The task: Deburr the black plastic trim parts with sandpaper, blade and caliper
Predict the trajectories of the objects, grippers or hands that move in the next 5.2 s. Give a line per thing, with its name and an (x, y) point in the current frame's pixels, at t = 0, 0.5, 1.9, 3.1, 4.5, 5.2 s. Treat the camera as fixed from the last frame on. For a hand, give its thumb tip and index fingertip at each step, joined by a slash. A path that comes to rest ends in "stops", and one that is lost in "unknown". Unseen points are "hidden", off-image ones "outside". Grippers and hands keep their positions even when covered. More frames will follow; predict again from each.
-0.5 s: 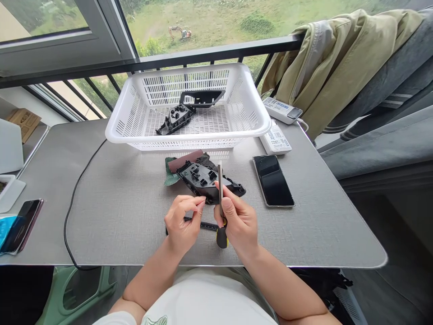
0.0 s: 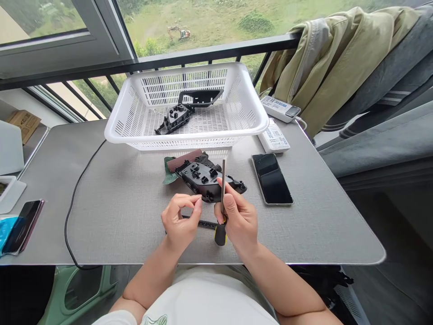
metal file with black and yellow handle: (223, 204) (228, 201) (220, 206) (221, 240) (224, 219) (225, 212)
large black plastic trim part: (206, 179) (210, 178) (183, 179) (149, 180) (179, 177) (163, 184)
left hand: (199, 203)/(196, 211) (194, 197)/(186, 196) (186, 189)/(185, 186) (167, 191)/(171, 188) (187, 193)/(187, 190) (186, 195)/(187, 194)
right hand: (225, 195)/(212, 179) (234, 192)/(221, 177) (217, 192)/(203, 184) (199, 212)/(186, 203) (221, 198)/(206, 186) (218, 199)/(207, 184)

